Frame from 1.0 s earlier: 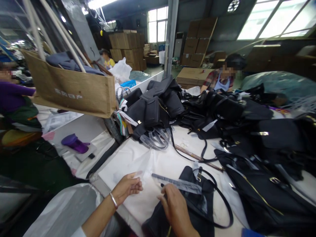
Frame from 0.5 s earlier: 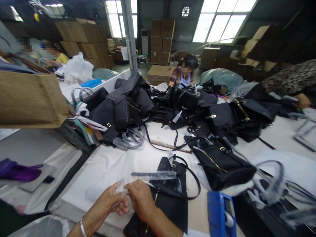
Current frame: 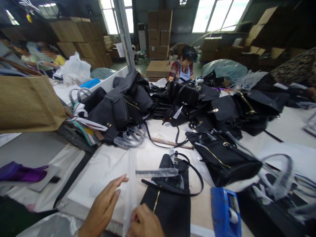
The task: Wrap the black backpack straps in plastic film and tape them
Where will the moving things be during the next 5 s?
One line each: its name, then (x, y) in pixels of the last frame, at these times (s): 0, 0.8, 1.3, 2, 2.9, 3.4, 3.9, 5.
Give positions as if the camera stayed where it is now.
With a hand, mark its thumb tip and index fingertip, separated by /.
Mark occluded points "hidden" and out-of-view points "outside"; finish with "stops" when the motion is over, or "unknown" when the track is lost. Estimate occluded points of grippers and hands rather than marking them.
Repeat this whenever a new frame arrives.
black backpack with gold zipper: (169, 201) (169, 201) (164, 203) (160, 199) (162, 199) (163, 197) (167, 192) (170, 196)
clear plastic strap sleeve: (130, 194) (144, 200) (133, 194) (132, 191) (136, 193) (144, 195) (152, 193) (176, 168)
left hand: (122, 193)/(126, 178) (150, 206)/(145, 207) (138, 197)/(133, 205) (137, 189)/(135, 194) (140, 194)/(139, 197) (144, 198)/(143, 202) (150, 192)/(149, 199) (175, 170)/(176, 172)
right hand: (131, 222)/(131, 224) (152, 201)/(153, 200) (156, 186)/(156, 188) (157, 187)/(153, 189) (159, 191)/(154, 192) (155, 197)/(148, 196) (159, 193)/(157, 194) (180, 171)/(178, 166)

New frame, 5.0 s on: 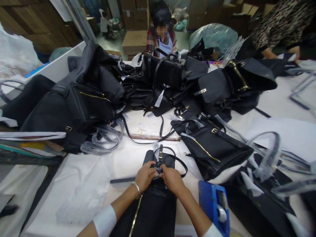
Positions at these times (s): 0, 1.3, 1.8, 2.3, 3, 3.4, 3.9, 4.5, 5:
black backpack with gold zipper: (153, 204) (118, 236) outside outside outside outside (135, 235) (147, 208) (152, 203)
clear plastic strap sleeve: (158, 171) outside outside outside outside outside outside (128, 212) (142, 197)
left hand: (157, 174)/(158, 177) outside outside unknown
right hand: (162, 174)/(161, 168) outside unknown

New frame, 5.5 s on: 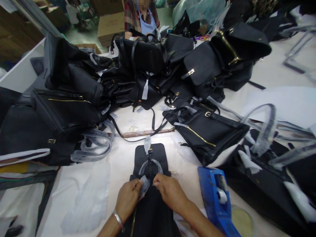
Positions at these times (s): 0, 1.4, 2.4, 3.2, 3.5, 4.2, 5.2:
black backpack with gold zipper: (151, 201) (147, 210) (149, 200) (151, 198) (152, 194) stops
clear plastic strap sleeve: (144, 187) (132, 202) (129, 206) (145, 185) (147, 181) stops
left hand: (142, 180)/(141, 193) (137, 206)/(140, 201) (143, 183)/(140, 188) (141, 182)/(143, 186) (143, 179)/(144, 183) (141, 181)/(142, 177) (140, 183)/(142, 180)
right hand: (159, 185)/(155, 186) (145, 195)/(149, 192) (145, 185)/(141, 186) (153, 180)/(150, 181) (155, 175)/(151, 176) (150, 173)/(142, 174) (146, 177)/(143, 177)

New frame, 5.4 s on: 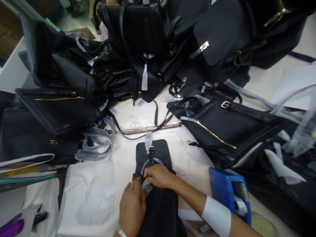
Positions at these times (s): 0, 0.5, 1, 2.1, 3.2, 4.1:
black backpack with gold zipper: (157, 201) (157, 200) (158, 200) (152, 197) stops
clear plastic strap sleeve: (147, 187) (149, 186) (132, 200) (143, 181) (138, 194) (134, 199)
left hand: (141, 188)/(143, 182) (143, 185)/(145, 181) (151, 176)/(154, 174) (138, 170)/(137, 177) (141, 173)/(141, 177) (137, 180)/(136, 187)
right hand: (147, 180)/(145, 179) (159, 177)/(158, 178) (162, 174)/(157, 172) (157, 171)/(156, 172) (148, 175)/(146, 177) (149, 173)/(147, 175)

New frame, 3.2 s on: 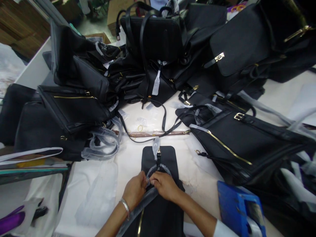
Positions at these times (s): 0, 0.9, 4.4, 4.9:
black backpack with gold zipper: (158, 204) (157, 206) (167, 204) (156, 222)
clear plastic strap sleeve: (142, 201) (138, 206) (151, 181) (156, 130)
left hand: (146, 179)/(145, 183) (142, 186)/(140, 193) (157, 150)/(164, 152) (132, 204)/(132, 194)

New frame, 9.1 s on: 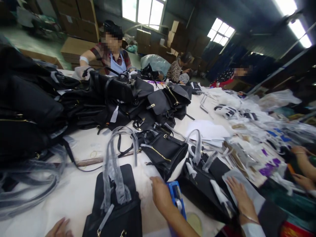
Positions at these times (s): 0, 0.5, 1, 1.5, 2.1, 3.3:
black backpack with gold zipper: (116, 214) (116, 214) (116, 214) (116, 214) (116, 214) outside
small white wrapping sheet: (148, 172) (148, 172) (137, 163) (133, 168) outside hidden
right hand: (158, 187)/(150, 181) (153, 171)/(151, 167) (149, 166)/(147, 169) (146, 168)/(145, 169) outside outside

